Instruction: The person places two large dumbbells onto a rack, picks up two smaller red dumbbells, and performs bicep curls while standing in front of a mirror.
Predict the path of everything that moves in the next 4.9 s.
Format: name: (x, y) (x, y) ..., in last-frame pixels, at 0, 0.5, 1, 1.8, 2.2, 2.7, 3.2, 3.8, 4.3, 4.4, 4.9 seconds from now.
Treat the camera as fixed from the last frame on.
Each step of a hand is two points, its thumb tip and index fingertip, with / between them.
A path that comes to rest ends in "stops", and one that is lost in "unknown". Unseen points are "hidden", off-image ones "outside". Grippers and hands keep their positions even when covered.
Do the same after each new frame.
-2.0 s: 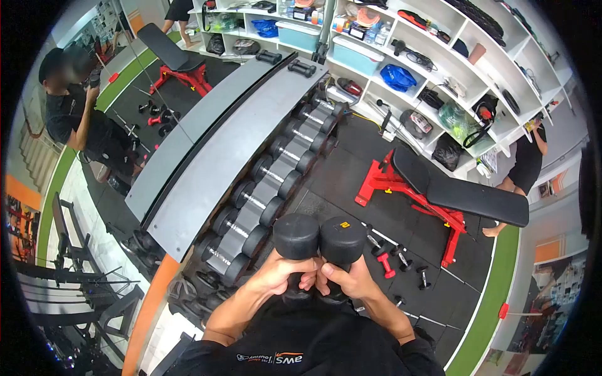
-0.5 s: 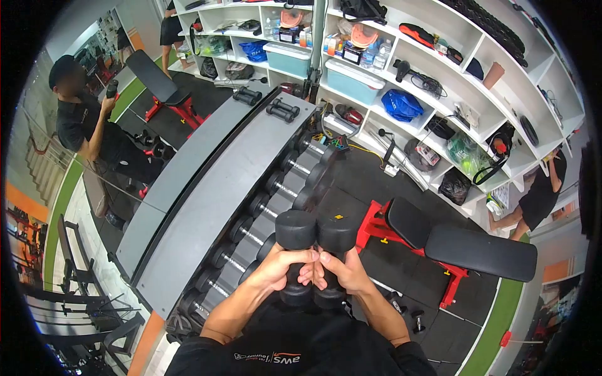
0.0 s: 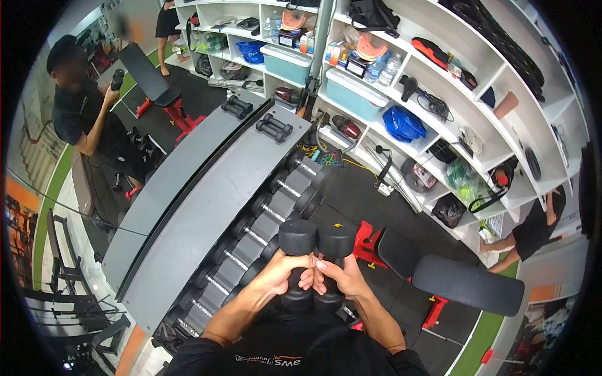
black rubber-coated dumbbell: (297, 265) (282, 199) (286, 149) (295, 120) (273, 126) (258, 137) (253, 150) (252, 157) (251, 162) (250, 160) (249, 151)
black rubber-coated dumbbell: (332, 267) (313, 192) (314, 138) (313, 106) (292, 114) (274, 120) (266, 127) (261, 137) stops
left hand: (315, 261)/(315, 262) (296, 191)/(300, 195) (298, 142)/(300, 146) (299, 112)/(302, 113) (278, 115)/(281, 118) (260, 124)/(262, 126) (257, 142)/(255, 143) (256, 151)/(253, 151) (253, 156)/(250, 158) (253, 153)/(248, 156) (252, 144)/(248, 147)
right hand: (318, 263)/(317, 262) (299, 191)/(297, 189) (301, 140)/(296, 142) (303, 107)/(302, 114) (280, 116)/(278, 123) (263, 119)/(262, 125) (257, 128)/(258, 128) (255, 139)/(257, 135) stops

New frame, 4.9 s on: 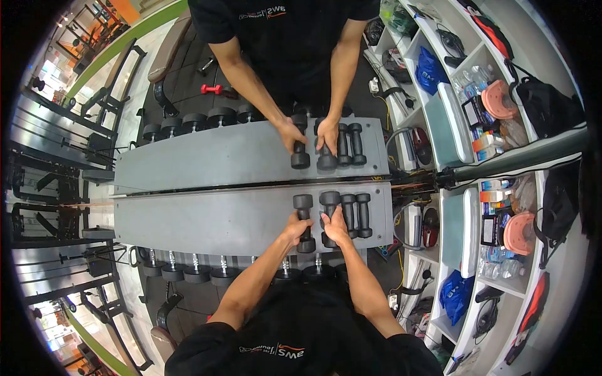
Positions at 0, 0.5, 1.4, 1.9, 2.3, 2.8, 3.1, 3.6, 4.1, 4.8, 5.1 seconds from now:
left hand: (313, 222)/(309, 215) (319, 216)/(314, 210) (321, 218)/(311, 210) (321, 217)/(302, 212) (321, 216)/(305, 213) (320, 217)/(305, 212) (321, 217)/(305, 210) (320, 217)/(306, 212) (320, 217)/(305, 213) (317, 222)/(302, 212) (324, 248)/(314, 235)
right hand: (323, 215)/(339, 206) (323, 214)/(337, 206) (323, 214)/(339, 206) (323, 215)/(338, 206) (321, 214)/(338, 204) (324, 216)/(337, 208) (332, 221)/(338, 210) (326, 247)/(329, 222) stops

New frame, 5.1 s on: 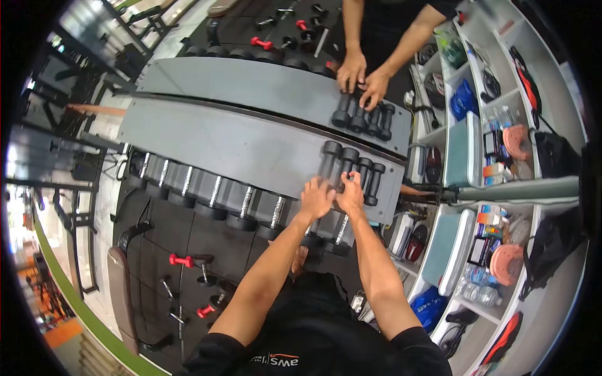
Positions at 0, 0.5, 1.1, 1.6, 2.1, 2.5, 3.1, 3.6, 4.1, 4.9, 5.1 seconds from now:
left hand: (333, 194)/(326, 179) (280, 249)/(270, 233) (215, 297)/(208, 279) (169, 314)/(164, 301) (151, 324)/(149, 315) (140, 310)/(139, 308) (135, 309)/(139, 310) (144, 329)/(148, 329) (129, 316)/(134, 318) (95, 286)/(100, 289) (92, 291)/(96, 294)
right hand: (332, 195)/(344, 174) (325, 217)/(336, 194) (244, 276)/(235, 252) (171, 312)/(159, 290) (143, 314)/(134, 299) (116, 296)/(117, 288) (100, 285)/(103, 280) (117, 314)/(119, 311) (98, 294)/(101, 292) (71, 265)/(76, 267) (70, 274)/(75, 275)

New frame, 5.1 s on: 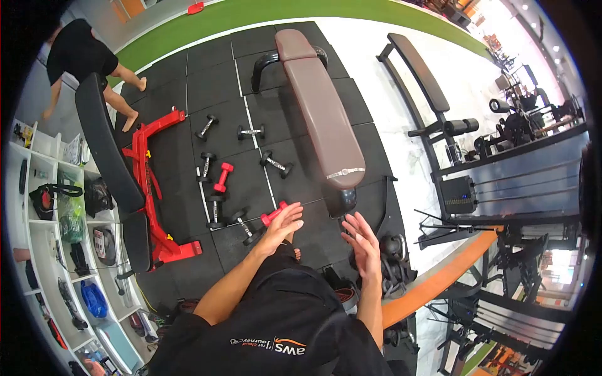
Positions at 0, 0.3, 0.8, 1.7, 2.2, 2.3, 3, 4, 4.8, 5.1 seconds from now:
left hand: (300, 223)/(300, 205) (283, 190)/(280, 174) (275, 155)/(266, 147) (226, 104)/(219, 103) (184, 95)/(179, 97) (186, 90)/(181, 93) (207, 45)/(199, 54) (199, 73)/(192, 83) (205, 87)/(205, 99) (227, 110)/(230, 121)
right hand: (359, 236)/(357, 214) (346, 194)/(341, 176) (338, 123)/(326, 114) (271, 73)/(263, 76) (220, 62)/(215, 61) (222, 58)/(216, 57) (242, 26)/(231, 27) (210, 53)/(196, 59) (188, 77)/(188, 86) (199, 103)/(198, 108)

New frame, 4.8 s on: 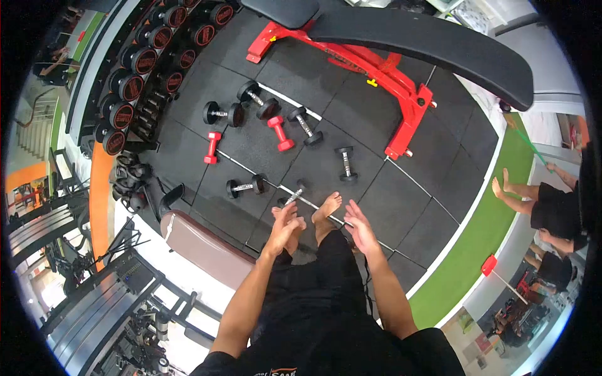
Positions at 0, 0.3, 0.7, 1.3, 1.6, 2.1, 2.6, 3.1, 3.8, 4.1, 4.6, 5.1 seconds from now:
black and orange dumbbell with chrome handle: (294, 196) (294, 196) (294, 196) (295, 198) (296, 198) (290, 203) (264, 234) (192, 312) (142, 313) (116, 279) (96, 210) (65, 157)
black and orange dumbbell with chrome handle: (346, 164) (346, 164) (346, 164) (344, 162) (347, 163) (334, 182) (309, 217) (244, 306) (196, 340) (159, 300) (105, 88) (61, 76)
left hand: (299, 220)/(295, 203) (293, 205)/(286, 195) (300, 196)/(290, 188) (302, 195)/(299, 194) (301, 196)/(299, 196) (296, 197)/(294, 199) (271, 223)/(270, 227) (189, 302)/(190, 305) (135, 308)/(136, 312) (108, 268)/(108, 278) (89, 190)/(87, 202) (63, 142)/(64, 154)
right hand: (347, 216)/(351, 201) (338, 187)/(343, 180) (334, 166)/(343, 158) (338, 157)/(340, 161) (342, 160)/(344, 163) (329, 176)/(331, 180) (297, 209)/(306, 214) (227, 295)/(246, 305) (174, 310)/(207, 330) (136, 259)/(189, 279) (109, 88)/(125, 81) (65, 79)/(69, 71)

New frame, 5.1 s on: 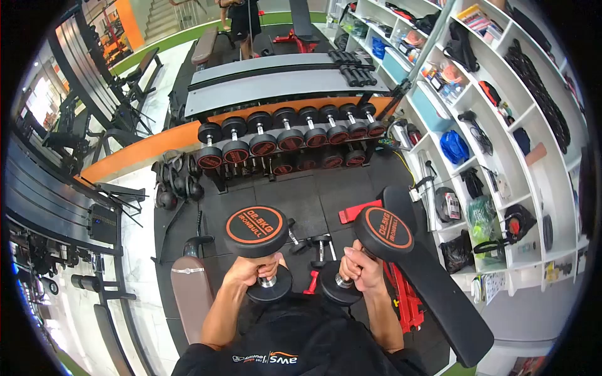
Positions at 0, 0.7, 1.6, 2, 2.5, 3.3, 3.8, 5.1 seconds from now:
black and orange dumbbell with chrome handle: (264, 260) (246, 195) (320, 103) (343, 89) (344, 81) (324, 52) (335, 49) (329, 48)
black and orange dumbbell with chrome handle: (358, 262) (309, 191) (368, 106) (387, 98) (388, 89) (359, 59) (368, 54) (351, 54)
left hand: (279, 255)/(270, 262) (261, 189)/(251, 196) (332, 103)/(323, 105) (351, 90)/(345, 91) (352, 82)/(347, 83) (330, 53)/(324, 52) (340, 48)/(337, 48) (332, 46)/(330, 47)
right hand: (348, 251)/(361, 262) (295, 182)/(307, 194) (358, 99)/(365, 107) (380, 92)/(388, 101) (381, 84)/(388, 92) (352, 57)/(357, 60) (361, 52)/(363, 53) (344, 52)/(348, 53)

